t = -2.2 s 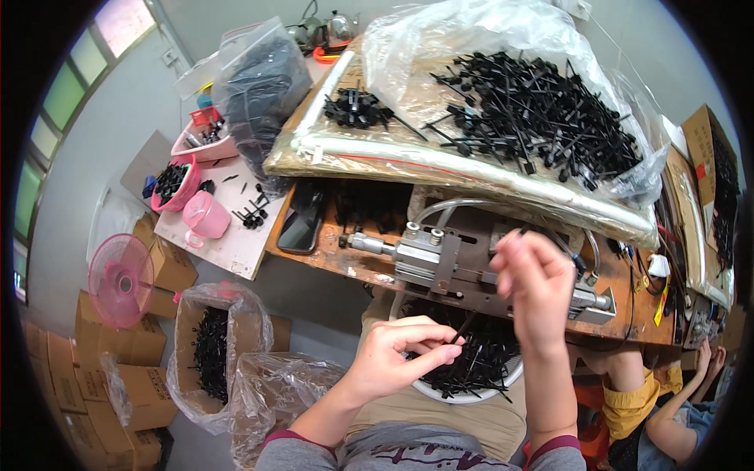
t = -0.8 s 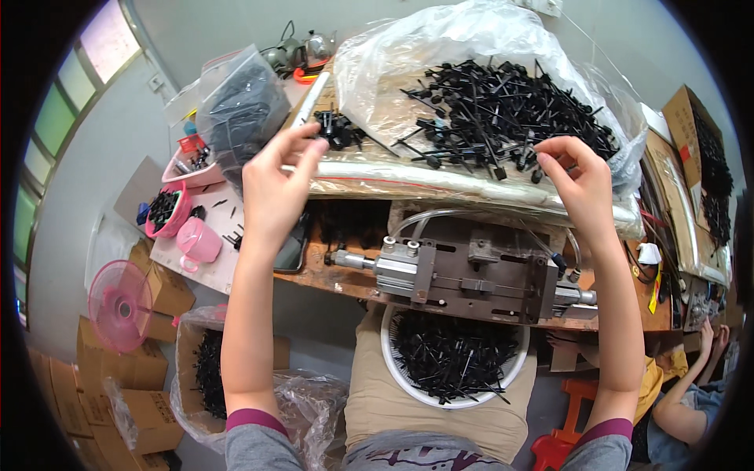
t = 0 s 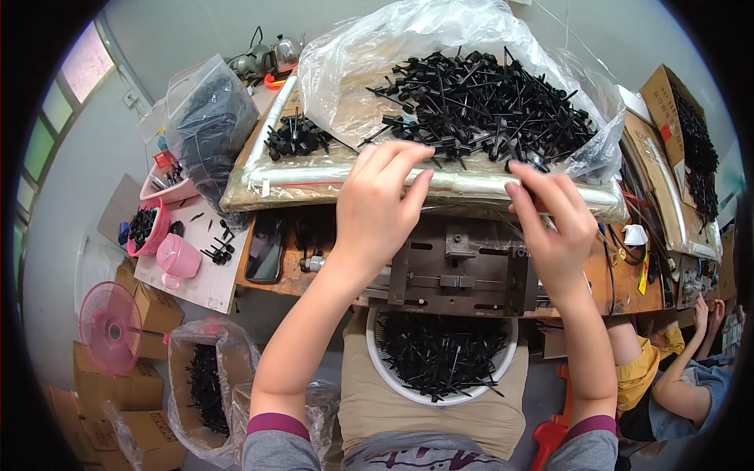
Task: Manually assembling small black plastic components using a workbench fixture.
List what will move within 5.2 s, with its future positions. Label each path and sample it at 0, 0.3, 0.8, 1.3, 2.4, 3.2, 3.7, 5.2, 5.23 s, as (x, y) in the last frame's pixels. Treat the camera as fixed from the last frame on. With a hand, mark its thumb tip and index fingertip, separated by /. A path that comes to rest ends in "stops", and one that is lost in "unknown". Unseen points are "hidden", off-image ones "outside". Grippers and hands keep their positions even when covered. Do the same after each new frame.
black plastic stem with cap: (518, 177) (498, 262) (458, 279) (456, 279) hidden hidden hidden hidden hidden
black plastic stem with cap: hidden (442, 146) (456, 143) (473, 208) (454, 274) (456, 270) hidden hidden hidden
bunch of black plastic stems: hidden hidden hidden hidden (501, 149) (569, 102) (574, 122) (522, 282) (522, 285)
left hand: (427, 173)/(425, 155) (445, 155)/(433, 139) (456, 152)/(458, 135) (474, 251)/(483, 213) (452, 329)/(456, 314) (452, 325)/(454, 312) (474, 353)/(474, 324) (460, 360)/(464, 344) (457, 360)/(458, 342)
right hand: (512, 188)/(516, 171) (489, 299)/(500, 283) (445, 328)/(450, 312) (457, 326)/(455, 308) (521, 152)/(498, 137) (549, 95)/(545, 97) (557, 110)/(552, 116) (490, 281)/(485, 282) (488, 284)/(484, 283)

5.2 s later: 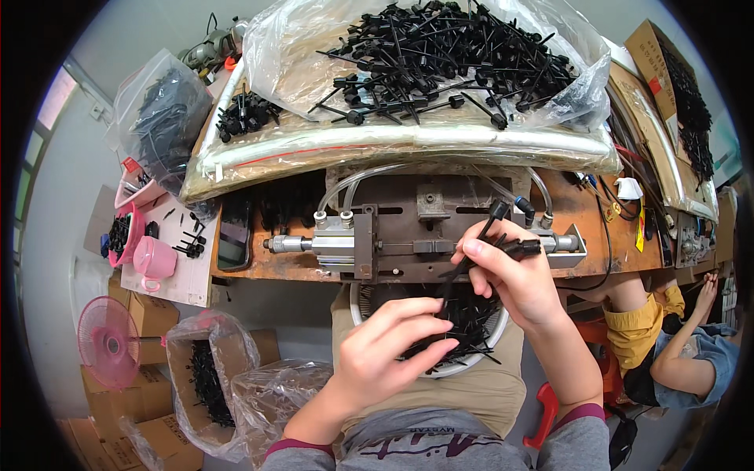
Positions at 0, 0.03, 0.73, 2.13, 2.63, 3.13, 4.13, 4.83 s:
bunch of black plastic stems: (507, 245) (507, 248) (485, 268) (498, 329) (490, 339) (521, 314) (519, 297) (498, 311)
black plastic stem with cap: (474, 245) (471, 249) (432, 277) (433, 252) hidden hidden hidden hidden
black plastic stem with cap: hidden hidden hidden hidden (467, 282) (433, 241) (433, 258) hidden
left hand: (442, 336)/(444, 320) (439, 337)/(436, 318) (443, 328)/(441, 301) (469, 327)/(463, 292) (456, 325)/(456, 289) (425, 301)/(432, 284) (448, 323)/(442, 282) (446, 306)/(450, 290)
right hand: (469, 245)/(463, 246) (467, 249)/(462, 248) (463, 288)/(460, 274) (470, 323)/(478, 300) (459, 329)/(459, 304) (490, 295)/(482, 287) (510, 281)/(484, 285) (481, 299)/(458, 296)

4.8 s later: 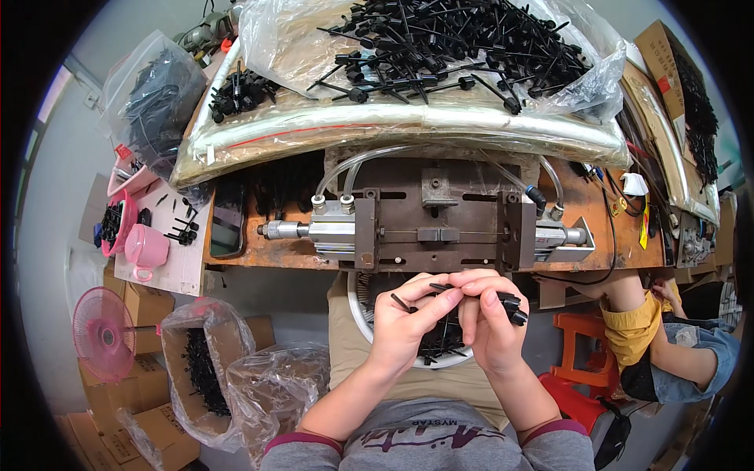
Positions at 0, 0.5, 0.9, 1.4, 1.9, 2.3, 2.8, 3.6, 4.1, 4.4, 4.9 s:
bunch of black plastic stems: (507, 306) (483, 327) (479, 330) (513, 301) (509, 324) (507, 334) (498, 336) (499, 333) (545, 287) (540, 307) (520, 332)
black plastic stem with cap: hidden hidden hidden hidden hidden hidden hidden hidden (444, 260) (439, 228) (439, 227)
left hand: (451, 298)/(456, 281) (472, 324)/(469, 299) (442, 307)/(439, 296) (431, 304)/(435, 299) (427, 286)/(409, 317) (432, 291)/(411, 323) (431, 290)/(410, 325) (436, 295)/(417, 319) (446, 320)/(447, 290) (437, 288)/(441, 269) (438, 286)/(438, 272)
right hand: (489, 292)/(465, 288) (454, 305)/(468, 270) (461, 314)/(462, 291) (473, 296)/(472, 265) (471, 322)/(471, 312) (463, 324)/(467, 316) (455, 330)/(459, 321) (460, 324)/(464, 317) (515, 276)/(518, 247) (502, 296)/(507, 277) (480, 304)/(491, 298)

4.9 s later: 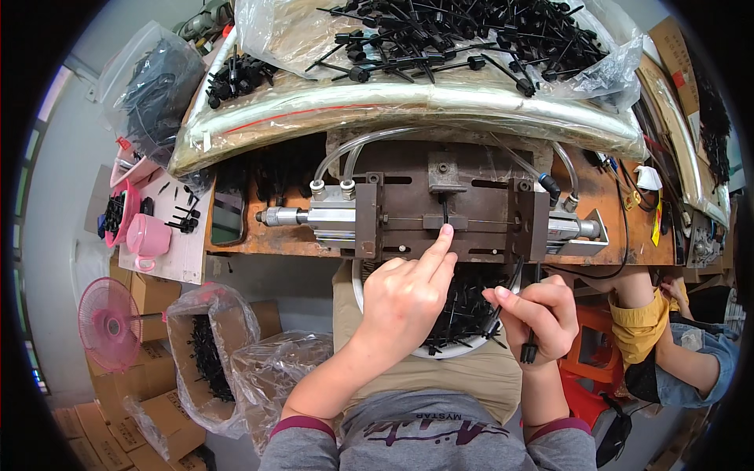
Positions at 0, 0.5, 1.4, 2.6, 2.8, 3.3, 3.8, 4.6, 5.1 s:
bunch of black plastic stems: (528, 330) (505, 330) hidden hidden hidden hidden hidden hidden hidden
black plastic stem with cap: (445, 214) (445, 231) hidden hidden hidden hidden hidden hidden hidden
black plastic stem with cap: hidden hidden (411, 263) (416, 330) (383, 311) (398, 299) (349, 307) (209, 210) (211, 95)
left hand: (443, 277)/(444, 261) (454, 316)/(461, 293) (420, 316)/(411, 293) (415, 365)/(406, 346) (394, 356)/(380, 331) (401, 349)/(392, 330) (368, 339)/(348, 325) (238, 242)/(210, 229) (220, 95)/(209, 95)
right hand: (487, 298)/(499, 292) (480, 297)/(487, 302) (447, 288)/(446, 266) (449, 200)/(423, 206) (384, 202)/(367, 194) (413, 228)/(399, 250) (318, 149)/(311, 143) (294, 29)/(289, 28) (458, 198)/(445, 185)

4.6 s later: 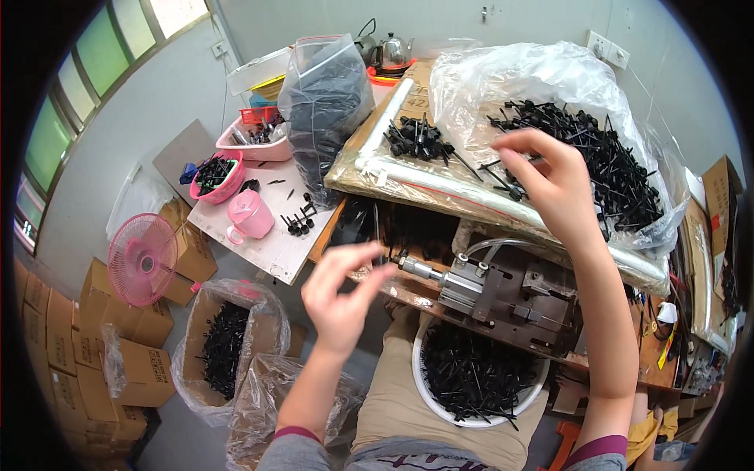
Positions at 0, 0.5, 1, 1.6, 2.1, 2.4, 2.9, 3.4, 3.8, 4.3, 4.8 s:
black plastic stem with cap: (377, 235) (383, 139) hidden hidden hidden hidden hidden hidden hidden hidden hidden
black plastic stem with cap: hidden hidden hidden hidden hidden hidden hidden (587, 194) (604, 296) (574, 333) (542, 322)
black plastic stem with cap: hidden hidden hidden hidden hidden hidden hidden hidden (563, 347) (531, 383) (539, 382)
left hand: (387, 271)/(374, 250) (393, 145)/(379, 137) (375, 139)/(371, 123) (495, 346)/(519, 323) (480, 377)/(496, 360) (473, 381)/(493, 364) (480, 393)/(498, 377) (491, 395)/(509, 381) (521, 356)/(539, 326) (517, 374)/(536, 358) (503, 366)/(518, 349)
right hand: (507, 154)/(500, 148) (552, 296)/(548, 287) (592, 275)/(589, 267) (498, 189)/(514, 180) (539, 203)/(542, 193) (550, 205)/(551, 199) (560, 206)/(555, 200) (593, 199)/(590, 186) (581, 307)/(576, 295) (547, 351)/(539, 334) (565, 355)/(559, 343)

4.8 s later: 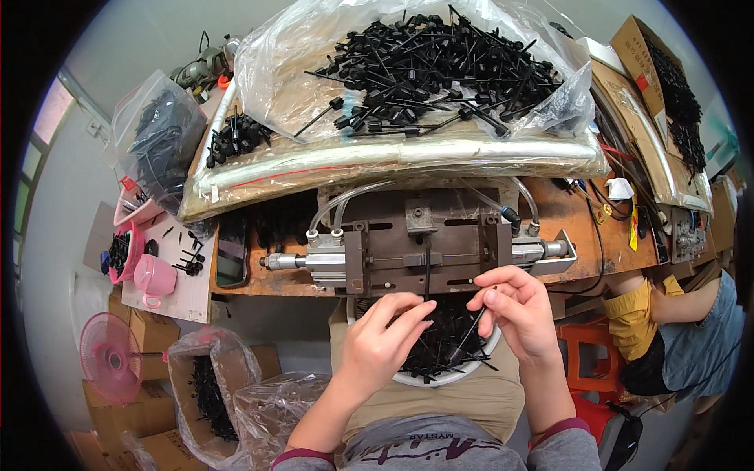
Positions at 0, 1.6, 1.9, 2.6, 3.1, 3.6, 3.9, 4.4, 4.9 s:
black plastic stem with cap: (469, 333) (467, 323) (463, 325) (408, 294) (408, 299) (403, 290) (385, 275) hidden hidden
left hand: (424, 326)/(429, 304) (428, 319)/(433, 296) (447, 359)/(457, 336) (419, 344)/(411, 327) (420, 346)/(412, 328) (416, 342)/(407, 322) (399, 325)/(396, 304) (397, 314)/(401, 299) (393, 328)/(395, 316)
right hand: (489, 292)/(478, 279) (484, 290)/(483, 290) (480, 284)/(479, 281) outside outside outside (451, 456)/(416, 453) (424, 381)/(415, 383) (411, 380)/(407, 384)

